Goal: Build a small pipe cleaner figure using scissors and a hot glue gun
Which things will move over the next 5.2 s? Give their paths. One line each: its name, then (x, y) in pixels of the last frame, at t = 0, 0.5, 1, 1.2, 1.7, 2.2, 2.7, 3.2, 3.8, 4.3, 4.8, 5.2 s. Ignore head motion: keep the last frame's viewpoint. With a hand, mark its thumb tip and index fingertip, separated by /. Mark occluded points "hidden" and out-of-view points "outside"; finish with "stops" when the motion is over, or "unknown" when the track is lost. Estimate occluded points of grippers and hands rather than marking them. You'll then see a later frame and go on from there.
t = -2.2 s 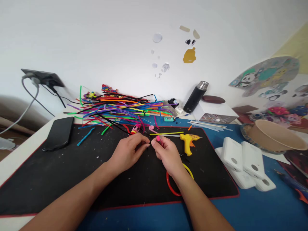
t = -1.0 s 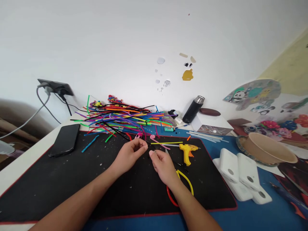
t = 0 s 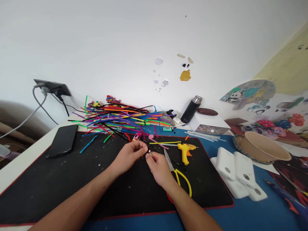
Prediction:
tiny black pipe cleaner piece: (148, 150) (148, 150) (147, 151) (148, 151) (148, 151) (148, 151) (147, 149) (145, 158) hidden hidden hidden hidden
left hand: (150, 147)/(146, 151) (147, 150)/(147, 151) (149, 149)/(145, 153) (149, 150)/(144, 155) (148, 151)/(144, 155) (149, 149)/(146, 151) (147, 148)/(145, 150) (142, 155)/(144, 159) (142, 156)/(144, 158) (143, 155)/(144, 157) (143, 148)/(144, 148) (149, 148)/(150, 150)
right hand: (146, 154)/(151, 163) (146, 155)/(151, 163) (145, 154)/(150, 163) (145, 155)/(151, 163) (144, 155)/(151, 164) (144, 155)/(151, 164) (158, 145)/(159, 157) (160, 142)/(159, 155) (157, 143)/(158, 156) (157, 143)/(157, 156) (163, 139)/(162, 152) (167, 139)/(163, 151)

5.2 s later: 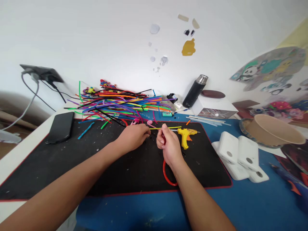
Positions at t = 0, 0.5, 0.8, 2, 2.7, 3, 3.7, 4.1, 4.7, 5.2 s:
pink lighter: hidden hidden hidden (155, 133) (155, 133) (154, 133) hidden hidden (148, 138) (149, 138)
tiny black pipe cleaner piece: hidden hidden (153, 135) (148, 136) (148, 136) (148, 136) (145, 131) (146, 132) stops
left hand: (147, 134)/(149, 136) (151, 136)/(150, 138) (151, 136)/(150, 138) (146, 136)/(146, 138) (147, 136)/(147, 137) (147, 136)/(147, 137) (144, 130)/(142, 133) (146, 132)/(145, 134) stops
right hand: (164, 123)/(161, 137) (163, 123)/(159, 137) (161, 124)/(159, 137) (148, 133)/(151, 138) (148, 133)/(152, 137) (147, 134)/(151, 138) (152, 130)/(151, 143) unknown

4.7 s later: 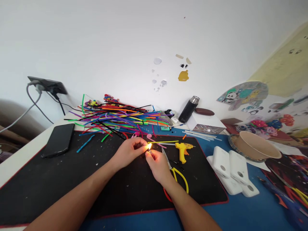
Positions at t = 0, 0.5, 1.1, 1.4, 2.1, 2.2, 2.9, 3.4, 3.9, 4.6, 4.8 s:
pink lighter: (150, 151) (150, 151) (150, 152) (154, 147) (157, 147) (157, 147) (162, 136) (165, 133) (166, 136) stops
right hand: (146, 153)/(152, 162) (146, 152)/(151, 161) (145, 152)/(150, 161) (149, 147)/(154, 158) (151, 145)/(152, 150) (151, 145)/(151, 149) (156, 135)/(158, 141) (161, 135)/(161, 133) (152, 147)/(150, 148) (150, 153)/(148, 154) (151, 155)/(150, 156)

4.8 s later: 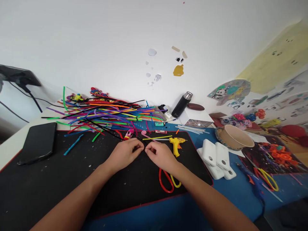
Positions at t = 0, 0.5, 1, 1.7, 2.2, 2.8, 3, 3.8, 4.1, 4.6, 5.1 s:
left hand: (141, 148)/(143, 150) (139, 144)/(140, 146) (138, 144)/(140, 145) (141, 145)/(143, 145) (140, 142)/(141, 145) (143, 146)/(145, 142) (140, 143)/(145, 142) (140, 140)/(139, 141) (145, 145)/(143, 150) (141, 140)/(141, 143) (144, 145)/(141, 155)
right hand: (147, 152)/(145, 153) (147, 154)/(145, 156) (146, 152)/(145, 153) (149, 152)/(147, 154) (139, 148)/(136, 151) (143, 147)/(139, 147) (141, 149)/(136, 143) (155, 146)/(146, 144) (153, 145)/(141, 144) (150, 137)/(142, 139) (144, 140)/(139, 146)

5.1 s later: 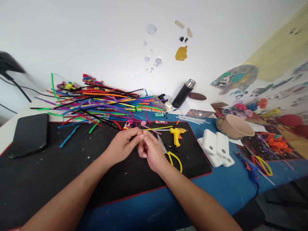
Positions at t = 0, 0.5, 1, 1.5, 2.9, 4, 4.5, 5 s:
yellow hot glue gun: (177, 133) (177, 133) (176, 133) (179, 134) (171, 127) (155, 109) (159, 115) (156, 119)
scissors with red and yellow handles: (167, 154) (167, 154) (167, 154) (167, 154) (167, 154) (161, 153) (175, 150) (175, 150)
tiny black pipe cleaner piece: hidden hidden hidden hidden (148, 143) hidden (140, 133) (135, 131)
left hand: (144, 135)/(141, 146) (129, 126)/(130, 126) (134, 129)/(134, 129) (141, 144)/(140, 142) (145, 144)/(146, 146) (176, 171)/(183, 167) (141, 134)/(137, 136) (137, 130)/(132, 131)
right hand: (144, 131)/(139, 137) (177, 131)/(174, 133) (173, 138)/(177, 132) (178, 139)/(180, 133) (174, 133)/(173, 129) (157, 117)/(155, 111) (163, 124)/(160, 122) (162, 127)/(159, 126)

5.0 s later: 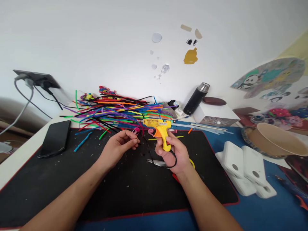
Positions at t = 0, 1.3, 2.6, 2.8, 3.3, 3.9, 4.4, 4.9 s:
yellow hot glue gun: (161, 128) (165, 144) (159, 147) stops
left hand: (140, 140)/(135, 140) (135, 138)/(130, 135) stops
right hand: (166, 137)/(164, 136) (159, 144)/(155, 154) (150, 147)/(157, 163) stops

